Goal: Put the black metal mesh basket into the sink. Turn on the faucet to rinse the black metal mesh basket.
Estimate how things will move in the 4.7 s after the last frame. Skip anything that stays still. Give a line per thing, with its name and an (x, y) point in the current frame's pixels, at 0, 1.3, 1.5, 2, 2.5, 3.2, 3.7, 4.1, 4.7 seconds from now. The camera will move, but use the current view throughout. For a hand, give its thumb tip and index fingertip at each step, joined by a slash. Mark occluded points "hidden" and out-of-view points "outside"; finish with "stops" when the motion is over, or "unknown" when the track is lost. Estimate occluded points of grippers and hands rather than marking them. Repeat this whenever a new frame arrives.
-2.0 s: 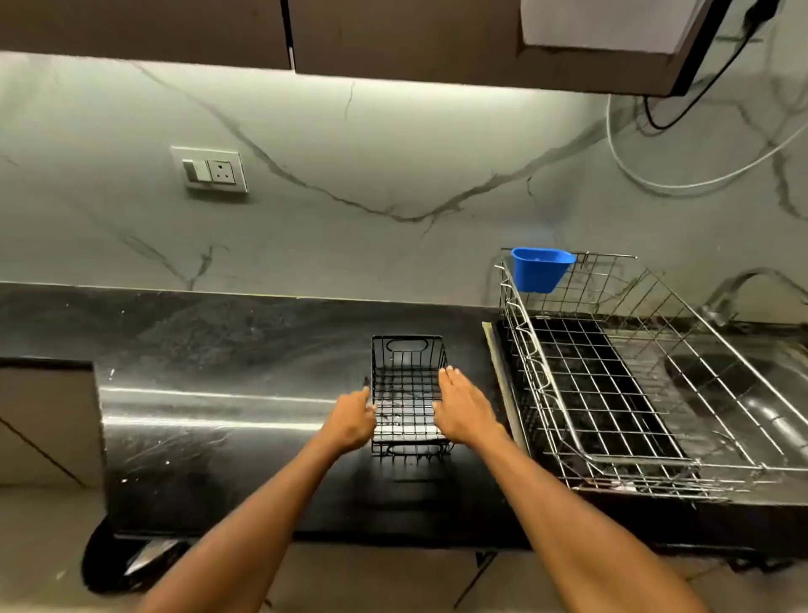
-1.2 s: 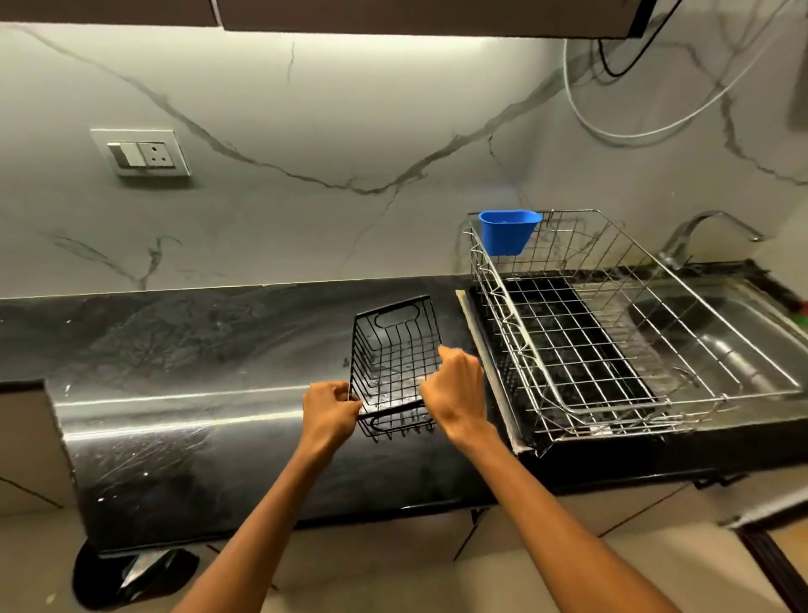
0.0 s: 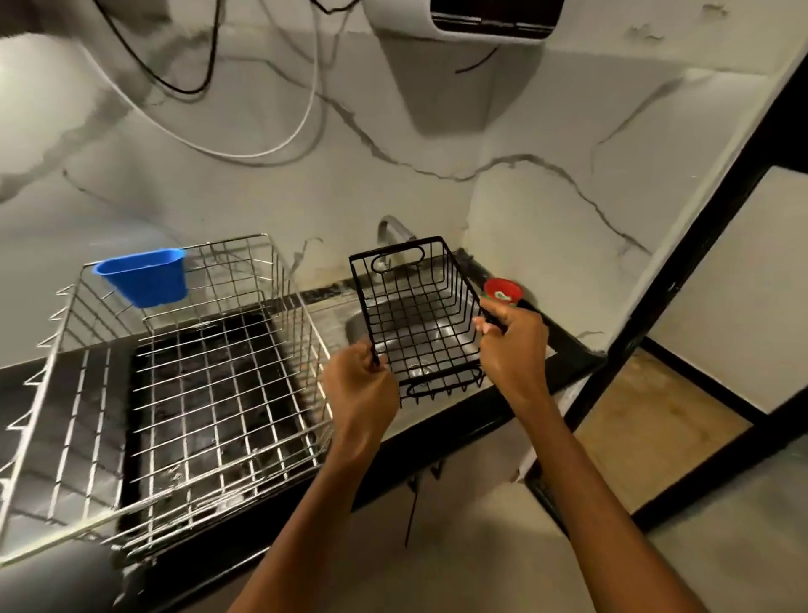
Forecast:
black wire mesh basket: (419, 319) (424, 350) (427, 354) (426, 352) (426, 352) (426, 352) (426, 355) (427, 338) (420, 313)
left hand: (381, 372)/(393, 368) (418, 373)/(406, 370) (418, 377)/(411, 372) (385, 306)/(388, 306) (392, 266)/(391, 268) (387, 319)/(384, 316) (404, 367)/(403, 375) (401, 346)/(406, 351) (408, 314)/(385, 314)
right hand: (484, 325)/(483, 300) (453, 356)/(448, 345) (457, 364)/(450, 357) (437, 336)/(431, 327) (414, 322)/(408, 318) (404, 309)/(399, 310) (406, 314)/(400, 314) (412, 313)/(396, 307) (392, 289)/(383, 288)

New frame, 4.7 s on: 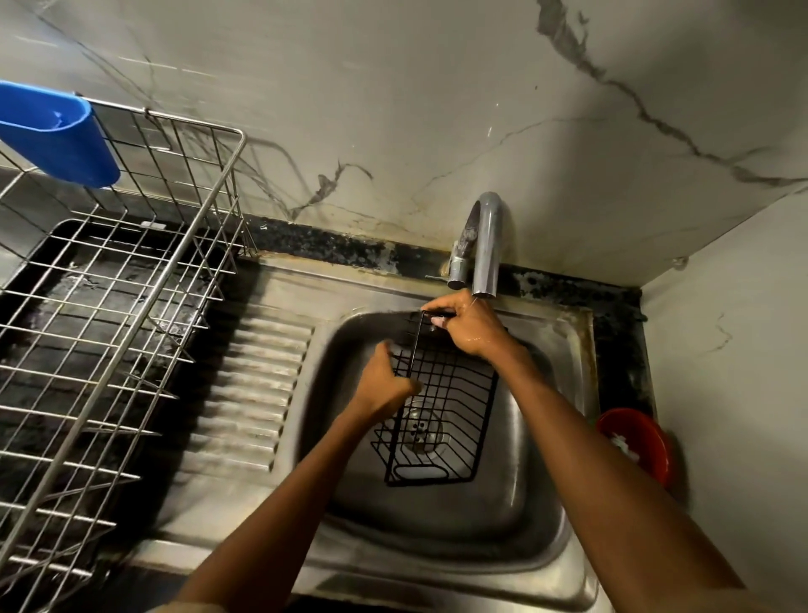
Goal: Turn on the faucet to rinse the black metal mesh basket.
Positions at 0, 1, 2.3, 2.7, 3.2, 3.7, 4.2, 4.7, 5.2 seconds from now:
black wire mesh basket: (437, 399) (418, 414) (397, 390) (400, 395) (420, 417) (423, 407) (438, 395) (422, 379) (444, 376)
left hand: (421, 385)/(399, 349) (429, 373)/(406, 344) (437, 378)/(410, 332) (434, 377)/(408, 335) (419, 389)/(395, 356) (404, 392)/(387, 358) (417, 392)/(381, 328) (416, 364)/(403, 327) (419, 375)/(405, 330)
right hand: (434, 321)/(421, 309) (422, 373)/(398, 310) (446, 367)/(411, 305) (452, 359)/(421, 301) (463, 355)/(438, 322) (471, 337)/(455, 323) (469, 337)/(442, 309) (428, 352)/(425, 304) (419, 363)/(418, 292)

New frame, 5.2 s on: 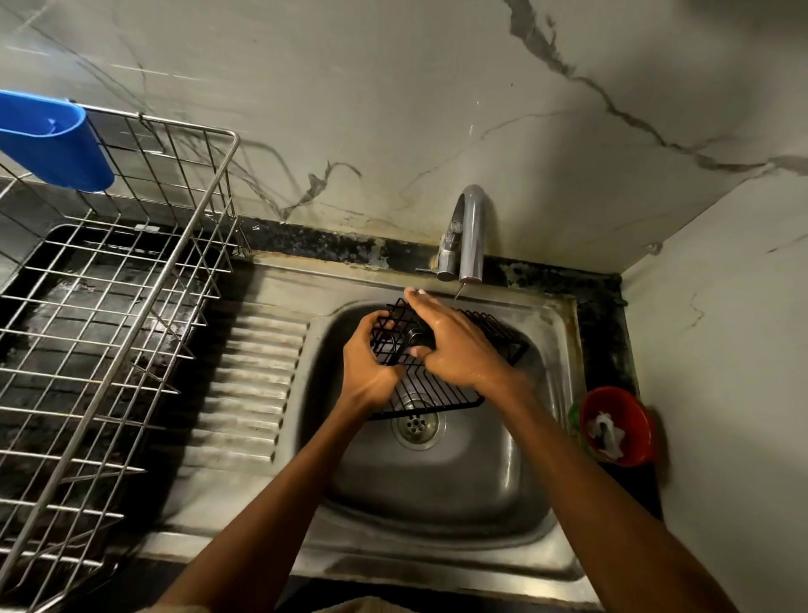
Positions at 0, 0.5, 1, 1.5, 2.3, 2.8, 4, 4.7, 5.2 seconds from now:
black wire mesh basket: (436, 360) (426, 365) (444, 355) (448, 368) (436, 365) (441, 388) (478, 369) (471, 367) (428, 388)
left hand: (413, 360)/(397, 319) (378, 371)/(371, 320) (401, 356)/(397, 312) (415, 346)/(417, 307) (417, 328)/(396, 304) (382, 341)/(387, 341) (420, 317)/(423, 333) (414, 325)/(416, 332) (356, 378)/(365, 378)
right hand: (412, 350)/(409, 283) (486, 328)/(464, 288) (422, 358)/(414, 293) (441, 330)/(427, 296) (457, 322)/(433, 311) (479, 327)/(448, 314) (469, 303)/(460, 304) (433, 312)/(416, 299) (420, 326)/(418, 324)

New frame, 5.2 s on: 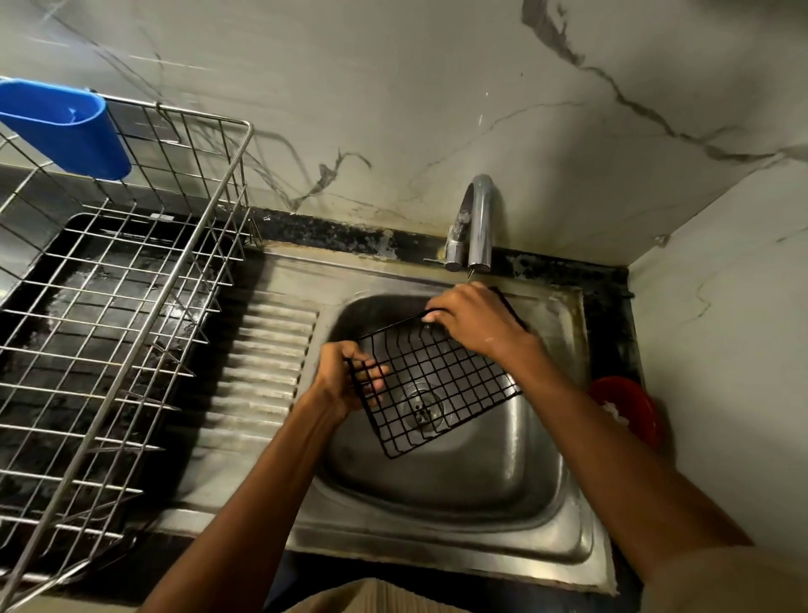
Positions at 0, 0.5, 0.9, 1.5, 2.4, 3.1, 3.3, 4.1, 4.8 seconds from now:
black wire mesh basket: (436, 374) (436, 386) (450, 391) (446, 391) (431, 398) (443, 385) (444, 374) (466, 363) (444, 362)
left hand: (365, 364)/(374, 364) (351, 398)/(367, 385) (388, 426)/(391, 410) (426, 350)/(424, 352) (394, 376)/(401, 371) (393, 380)/(403, 370) (402, 379)/(403, 365) (407, 352)/(412, 343) (376, 379)/(384, 367)
right hand: (428, 314)/(426, 312) (461, 304)/(452, 302) (466, 298)/(446, 299) (448, 298)/(425, 281) (452, 311)/(446, 314) (446, 289)/(443, 284) (443, 282)/(435, 265) (427, 287)/(424, 299) (410, 310)/(405, 309)

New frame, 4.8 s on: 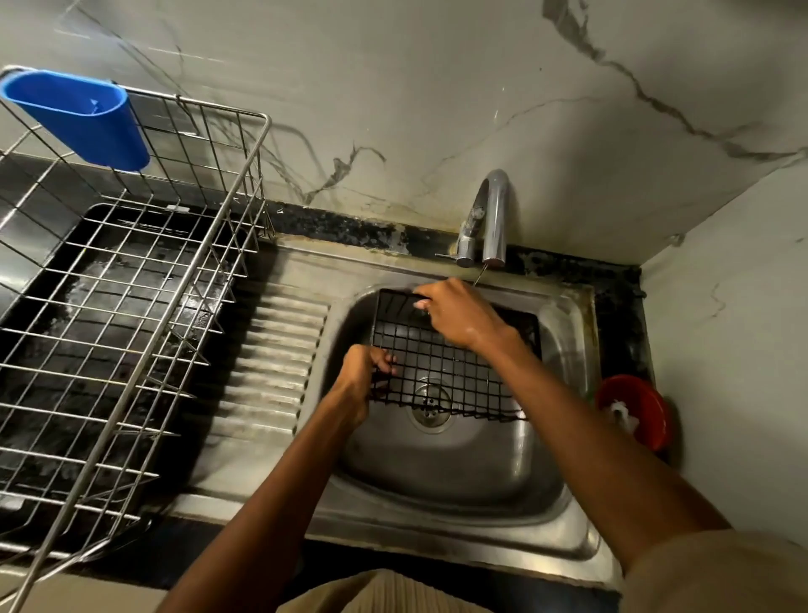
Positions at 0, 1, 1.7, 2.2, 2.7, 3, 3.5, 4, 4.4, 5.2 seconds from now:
black wire mesh basket: (454, 356) (463, 375) (484, 357) (500, 348) (506, 351) (492, 345) (461, 349) (463, 346) (437, 362) (440, 363)
left hand: (387, 372)/(395, 360) (398, 370)/(402, 371) (412, 318)/(428, 350) (420, 312)/(449, 335) (436, 310)/(456, 338) (426, 313)/(439, 337) (442, 323)/(423, 325) (442, 315)/(424, 340) (430, 298)/(436, 314) (435, 321)/(451, 326)
right hand: (421, 304)/(416, 303) (410, 308)/(411, 311) (449, 314)/(427, 319) (450, 312)/(430, 314) (464, 312)/(439, 311) (462, 317)/(432, 318) (440, 287)/(431, 294) (455, 289)/(454, 313) (425, 257)/(451, 297) (443, 285)/(442, 279)

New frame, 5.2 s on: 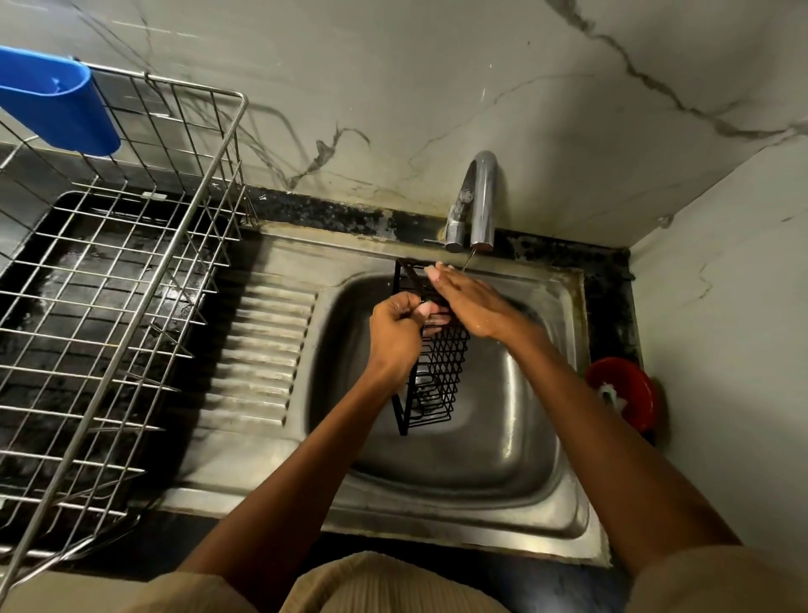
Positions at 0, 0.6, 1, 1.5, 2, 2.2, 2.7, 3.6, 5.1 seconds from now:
black wire mesh basket: (429, 350) (427, 349) (436, 359) (458, 355) (439, 341) (435, 348) (425, 340) (423, 337) (414, 328)
left hand: (424, 308)/(441, 312) (444, 306)/(462, 310) (423, 293)/(436, 289) (399, 282)/(412, 274) (408, 312)/(434, 317) (407, 322)/(432, 323) (418, 327)/(432, 313) (415, 327)/(424, 312) (425, 332)/(429, 315)
right hand: (431, 271)/(431, 265) (429, 266)/(425, 280) (435, 278)/(425, 270) (435, 280)/(445, 310) (443, 254)/(445, 291) (438, 256)/(428, 268) (453, 279)/(428, 268) (471, 291)/(453, 301) (455, 335)/(423, 280)

